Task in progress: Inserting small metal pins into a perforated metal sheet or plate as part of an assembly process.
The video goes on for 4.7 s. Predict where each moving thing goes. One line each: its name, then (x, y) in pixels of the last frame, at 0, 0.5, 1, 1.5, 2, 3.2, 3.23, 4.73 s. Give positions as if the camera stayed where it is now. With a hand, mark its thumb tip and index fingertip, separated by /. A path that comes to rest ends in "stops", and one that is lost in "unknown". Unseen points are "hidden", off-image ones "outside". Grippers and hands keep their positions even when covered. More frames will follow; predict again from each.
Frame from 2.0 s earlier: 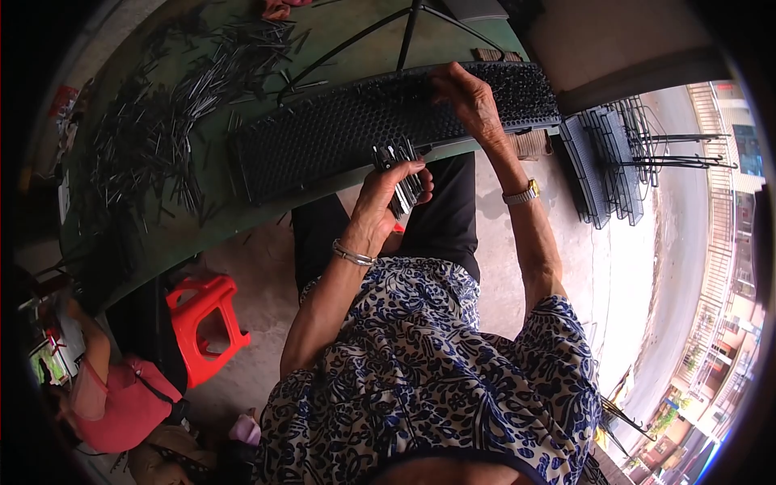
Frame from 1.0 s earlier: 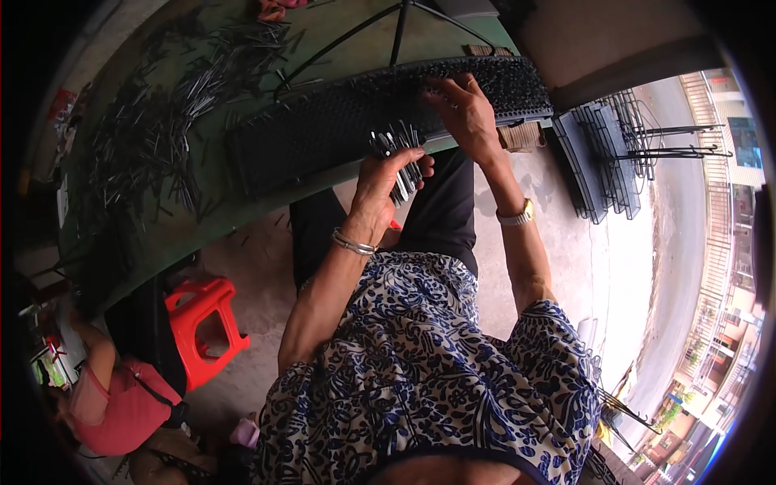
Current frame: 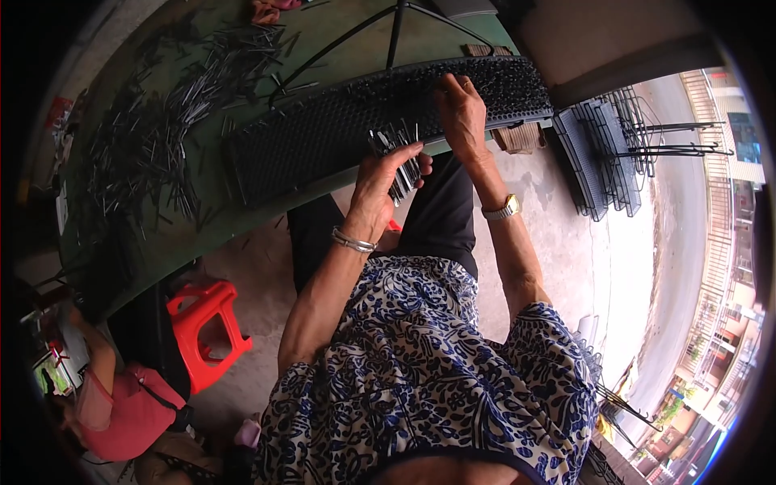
bundle of small metal pins: (400, 165) (405, 164) (407, 161) (406, 160) (415, 160) stops
left hand: (418, 145)/(420, 148) (422, 146)/(427, 149) (427, 143)/(431, 148) (426, 146)/(432, 148) (437, 142)/(440, 150) (436, 141)/(441, 145) stops
right hand: (440, 90)/(441, 85) (430, 130)/(427, 131) (451, 83)/(452, 80) (433, 138)/(430, 135) (467, 77)/(469, 77) (462, 99)/(460, 99) (462, 98)/(460, 98) (449, 129)/(443, 129)

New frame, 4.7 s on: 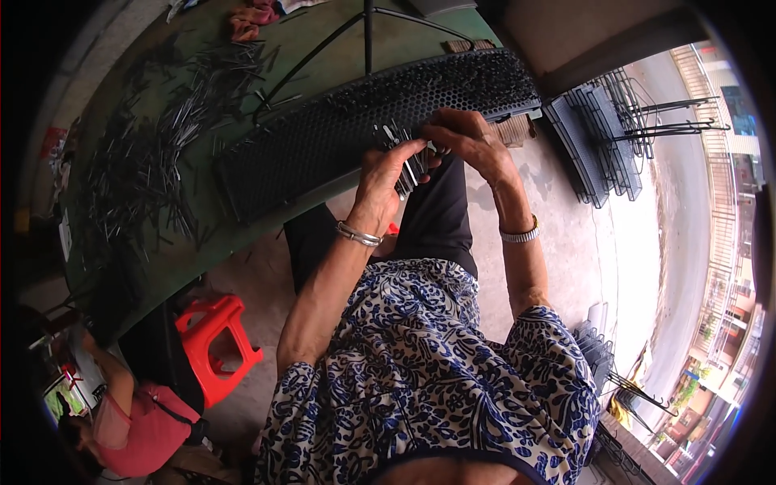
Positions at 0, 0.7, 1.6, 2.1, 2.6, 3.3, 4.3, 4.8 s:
bundle of small metal pins: (405, 160) (397, 154) (410, 163) (411, 165) (414, 170) (414, 170) (425, 162) (426, 165)
left hand: (422, 140)/(427, 141) (418, 136)/(424, 138) (426, 141)/(434, 144) (425, 143)/(434, 146) (429, 147)/(436, 149) (432, 151)/(434, 150) (437, 142)/(444, 142) (442, 147)/(445, 148)
right hand: (433, 130)/(427, 130) (431, 126)/(426, 127) (455, 71)/(450, 66) (450, 80)/(447, 72) (445, 82)/(443, 70) (442, 74)/(448, 71) (490, 91)/(492, 87) (480, 87)/(482, 84)

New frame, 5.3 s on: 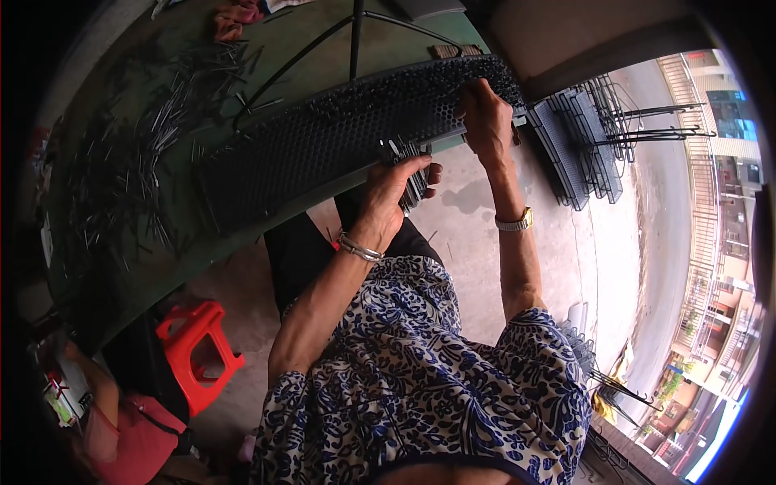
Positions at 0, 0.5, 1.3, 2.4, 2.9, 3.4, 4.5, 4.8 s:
bundle of small metal pins: (409, 173) (409, 174) (412, 176) (414, 177) (412, 178) (413, 179) (420, 187) (417, 184)
left hand: (428, 158)/(429, 158) (426, 157)/(427, 157) (433, 160)/(436, 160) (430, 158)/(433, 158) (430, 159)/(432, 158) (433, 162)/(436, 161) (442, 173)/(444, 172) (441, 168)/(441, 164)
right hand: (466, 91)/(465, 90) (455, 99)/(453, 91) (450, 152)/(447, 152) (467, 100)/(468, 99) (461, 108)/(464, 102) (487, 123)/(487, 122) (448, 161)/(446, 158) (472, 143)/(471, 141)

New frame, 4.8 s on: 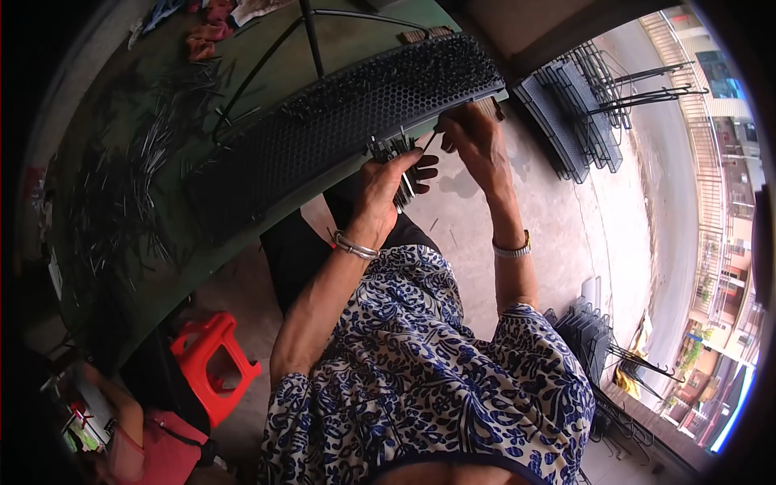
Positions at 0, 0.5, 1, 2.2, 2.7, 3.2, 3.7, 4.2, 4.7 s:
bundle of small metal pins: (398, 171) (397, 169) (390, 166) (385, 164) (388, 165) (383, 163) (381, 163) (386, 164) (391, 166)
left hand: (419, 151)/(421, 148) (414, 149)/(414, 148) (404, 146)/(407, 146) (398, 141)/(402, 138) (401, 139)/(403, 141) (397, 136)/(403, 137) (395, 137)/(401, 138) (403, 142)/(408, 143) (409, 147)/(414, 148)
right hand: (448, 122)/(448, 120) (448, 75)/(449, 71) (423, 67)/(424, 65) (415, 125)/(412, 124) (432, 71)/(434, 68) (428, 73)/(429, 71) (418, 80)/(421, 77) (422, 85)/(425, 77) (411, 132)/(409, 129)

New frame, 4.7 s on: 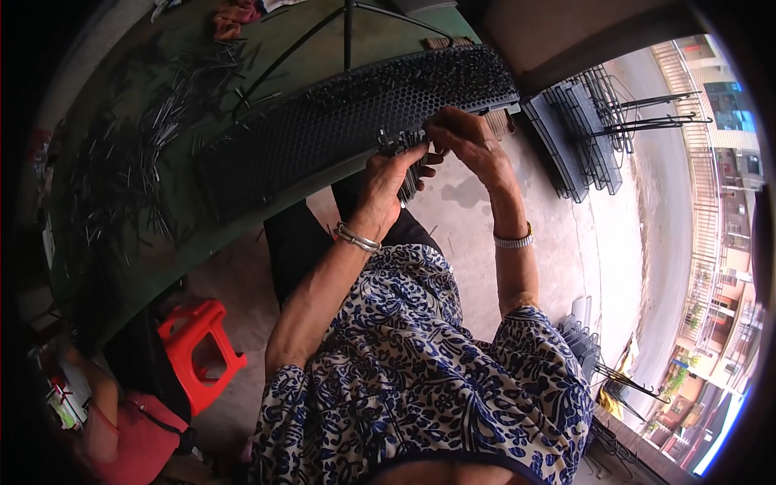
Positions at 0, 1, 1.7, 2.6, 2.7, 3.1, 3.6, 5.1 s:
right hand: (429, 132)/(426, 130) (462, 112)/(460, 111) (466, 85)/(465, 82) (434, 140)/(430, 137) (439, 139)/(435, 139) (439, 140)/(433, 137) (444, 141)/(439, 142) (469, 98)/(469, 96)

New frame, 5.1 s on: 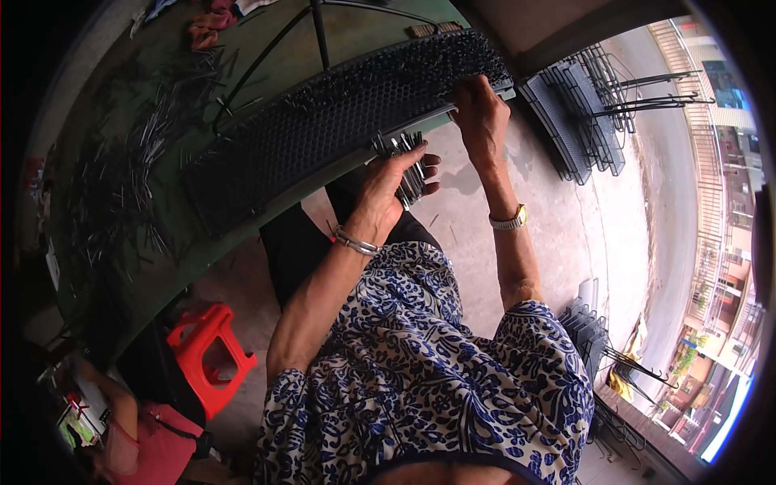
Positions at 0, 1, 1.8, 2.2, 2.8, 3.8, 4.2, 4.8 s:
bundle of small metal pins: (405, 166) (400, 168) (403, 166) (399, 168) (392, 162) (383, 159) stops
left hand: (423, 146)/(425, 145) (419, 147)/(422, 143) (422, 147)/(421, 146) (420, 148)/(421, 145) (400, 136)/(408, 134) (398, 136)/(402, 140) stops
right hand: (460, 88)/(460, 86) (425, 140)/(421, 140) (458, 90)/(461, 88) (425, 139)/(422, 135) (443, 71)/(441, 68) (424, 69)/(425, 70) (414, 65)/(415, 62) (415, 74)/(413, 65)

